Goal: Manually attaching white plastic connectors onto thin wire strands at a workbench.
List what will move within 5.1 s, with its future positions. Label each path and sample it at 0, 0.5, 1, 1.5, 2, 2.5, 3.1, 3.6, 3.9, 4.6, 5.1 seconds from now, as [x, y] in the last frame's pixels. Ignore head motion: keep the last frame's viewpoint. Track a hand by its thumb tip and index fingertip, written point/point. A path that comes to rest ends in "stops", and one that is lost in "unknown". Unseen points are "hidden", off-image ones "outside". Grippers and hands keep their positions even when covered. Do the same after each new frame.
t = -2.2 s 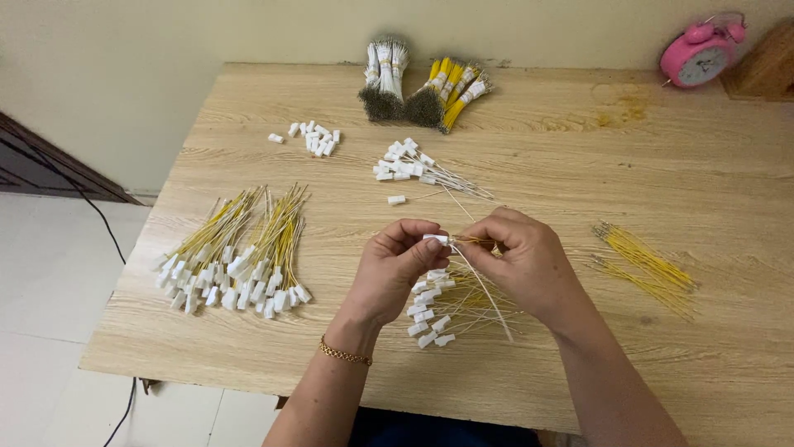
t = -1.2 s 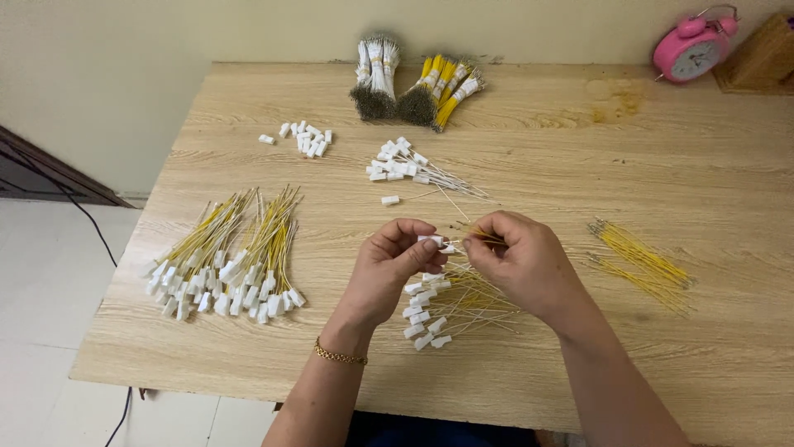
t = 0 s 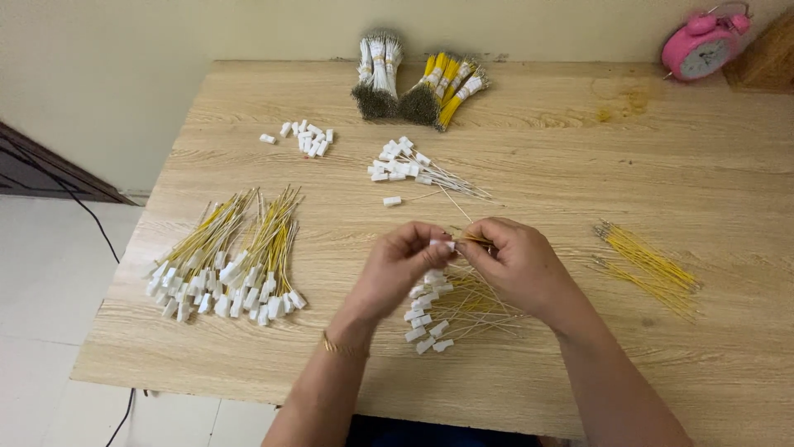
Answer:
white connector with wire: [392, 201] [389, 195] [419, 234] [421, 238] [434, 243] [437, 244] [430, 241] [431, 243] [433, 246] [446, 244] [447, 243]
small bunch of yellow wires: [476, 238] [473, 221] [468, 237] [483, 236] [478, 239] stops
left hand: [444, 249]/[449, 242] [397, 199]/[393, 190] [433, 233]/[437, 229] [433, 236]/[438, 227] [432, 240]/[444, 234] [425, 240]/[443, 232] [417, 239]/[428, 226] [420, 242]/[426, 225] [424, 243]/[432, 229] [435, 242]/[442, 226] [424, 212]/[428, 193]
right hand: [463, 248]/[465, 251] [461, 228]/[459, 220] [455, 242]/[459, 241] [461, 239]/[462, 237] [461, 241]/[464, 237] [460, 241]/[466, 238] [457, 240]/[465, 239] [457, 242]/[465, 238] [453, 246]/[456, 243] [464, 246]/[470, 243] [465, 243]/[474, 252]

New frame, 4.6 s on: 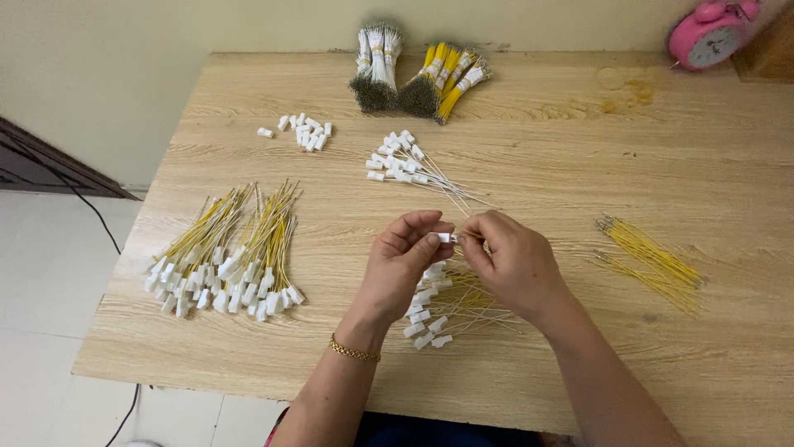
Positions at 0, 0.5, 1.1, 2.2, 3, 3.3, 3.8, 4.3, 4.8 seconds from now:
white connector with wire: hidden hidden [408, 171] [426, 233] [439, 236] [444, 237] [444, 237] [444, 237] hidden
white connector with wire: [376, 176] [376, 176] [376, 176] [376, 176] [376, 176] [376, 176] [362, 180] [376, 196] [415, 234]
small bunch of yellow wires: [474, 236] [472, 233] [484, 207] [471, 240] [474, 238] hidden hidden hidden hidden
small bunch of yellow wires: [653, 282] [653, 282] [653, 282] [653, 282] [653, 282] [637, 258] [623, 263] [552, 196] [457, 226]
left hand: [433, 235]/[439, 218] [421, 205]/[425, 184] [409, 177]/[407, 164] [412, 234]/[425, 224] [438, 235]/[447, 229] [434, 248]/[432, 229] [374, 191]/[361, 183] [389, 204]/[381, 195] [415, 239]/[419, 232]
right hand: [461, 239]/[467, 235] [463, 236]/[472, 245] [475, 214]/[473, 211] [452, 242]/[459, 233] [471, 236]/[474, 234] [595, 257]/[612, 243] [610, 268]/[625, 273] [548, 207]/[540, 204] [441, 238]/[442, 236]

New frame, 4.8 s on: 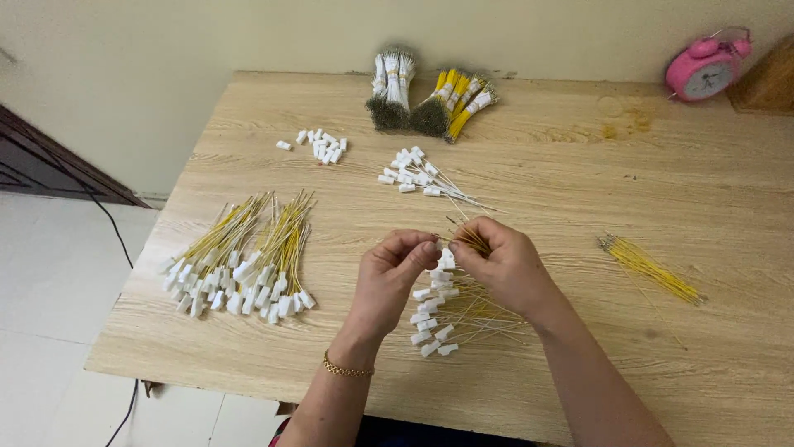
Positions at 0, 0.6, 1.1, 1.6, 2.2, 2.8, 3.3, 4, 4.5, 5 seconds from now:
white connector with wire: [429, 243] [437, 249] [432, 243] [439, 248] [454, 249] [457, 242] [457, 242] hidden hidden hidden
white connector with wire: [432, 191] [432, 191] [432, 191] [432, 191] [432, 191] [431, 188] [423, 208] [443, 240] [438, 238] [445, 241]
small bunch of yellow wires: [470, 237] [479, 234] [478, 236] [481, 240] [479, 240] [485, 237] [487, 222] [483, 237] stops
left hand: [429, 248]/[433, 241] [433, 246]/[439, 248] [426, 245]/[426, 232] [423, 241]/[427, 232] [439, 242]/[445, 236] [434, 192]/[428, 186] [433, 215]/[430, 210] [441, 244]/[448, 230] [425, 236]/[429, 225] [432, 238]/[435, 231]
right hand: [454, 248]/[454, 246] [460, 244]/[460, 245] [465, 246]/[469, 242] [463, 253]/[469, 247] [467, 251]/[473, 247] [479, 245]/[475, 248] [473, 231]/[471, 231] [460, 243]/[456, 235] [466, 243]/[465, 235] [466, 247]/[467, 247]

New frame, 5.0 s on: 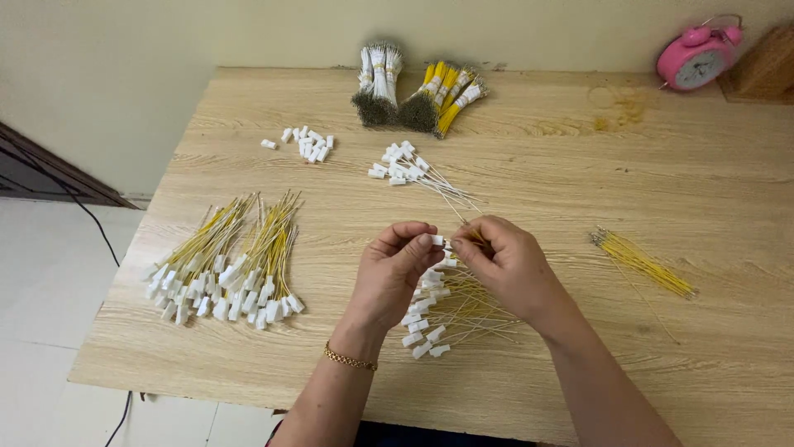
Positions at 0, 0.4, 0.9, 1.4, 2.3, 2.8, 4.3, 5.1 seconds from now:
white connector with wire: [435, 240] [451, 240] [446, 240] [446, 240] hidden hidden hidden hidden
white connector with wire: hidden hidden hidden [394, 181] [425, 248] [434, 251] [436, 235] hidden
white connector with wire: hidden hidden hidden hidden [393, 189] [393, 189] [397, 192] [421, 246]
small bunch of yellow wires: [478, 236] [477, 238] [493, 218] [490, 218] [475, 256] [474, 256] [479, 219] [474, 245]
left hand: [423, 237]/[425, 229] [439, 233]/[444, 224] [395, 178]/[397, 168] [398, 186]/[397, 176] [410, 247]/[421, 238] [415, 246]/[427, 238] [401, 196]/[393, 190] [416, 248]/[421, 235]
right hand: [457, 246]/[459, 245] [464, 244]/[467, 244] [490, 217]/[476, 212] [488, 226]/[488, 227] [451, 259]/[449, 251] [450, 259]/[452, 250] [468, 224]/[471, 234] [456, 249]/[455, 244]

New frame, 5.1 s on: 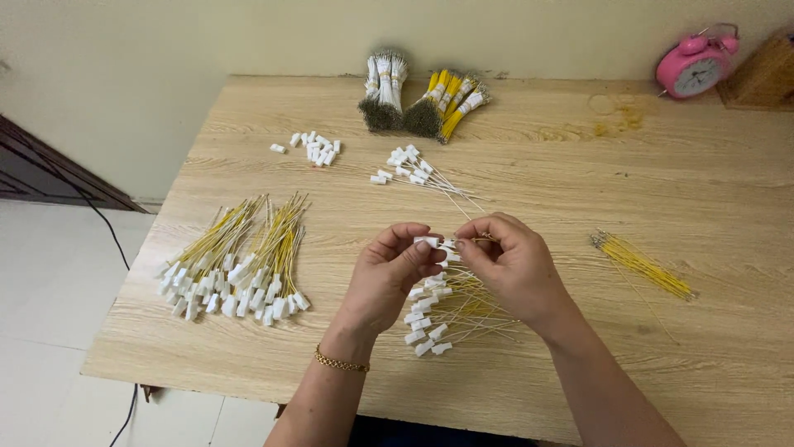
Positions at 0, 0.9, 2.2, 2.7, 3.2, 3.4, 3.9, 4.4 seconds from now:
white connector with wire: [427, 242] [437, 237] [452, 231] [448, 228] [453, 238] [451, 238] [439, 233] [439, 233]
small bunch of yellow wires: [479, 241] [475, 241] [479, 233] [479, 230] [483, 240] [482, 241] [478, 230] [474, 220]
left hand: [422, 244]/[427, 231] [433, 238]/[437, 226] [454, 234]/[461, 225] [446, 229]/[454, 219] [455, 239]/[462, 228] [451, 240]/[459, 227] [410, 179]/[415, 165] [417, 189]/[423, 179]
right hand: [461, 245]/[461, 240] [459, 243]/[465, 242] [473, 232]/[479, 233] [465, 233]/[469, 236] [469, 236]/[476, 236] [469, 238]/[475, 237] [471, 230]/[467, 232] [459, 224]/[457, 221]

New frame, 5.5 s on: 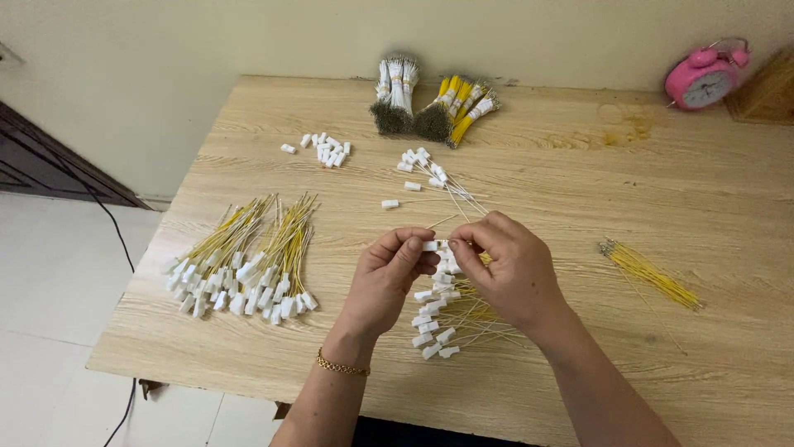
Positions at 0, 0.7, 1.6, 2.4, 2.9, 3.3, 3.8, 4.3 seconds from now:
white connector with wire: [431, 246] [442, 249] [455, 255] [446, 242] stops
white connector with wire: hidden hidden [389, 242] [376, 232] [412, 231] [416, 235] [417, 199] [406, 195]
thick bunch of yellow wires: [650, 274] [650, 274] [650, 274] [650, 274] [619, 249] [670, 216] [556, 217] [489, 228]
left hand: [415, 241]/[430, 236] [427, 244]/[437, 237] [444, 247]/[452, 247] [384, 235]/[382, 230] [417, 237]/[413, 227] [421, 241]/[418, 229] [420, 208]/[422, 198] [411, 198]/[417, 189]
right hand: [452, 245]/[457, 244] [460, 251]/[462, 250] [470, 255]/[476, 253] [527, 233]/[532, 234] [619, 259]/[633, 271] [667, 218]/[665, 224] [555, 231]/[549, 233] [486, 234]/[481, 237]

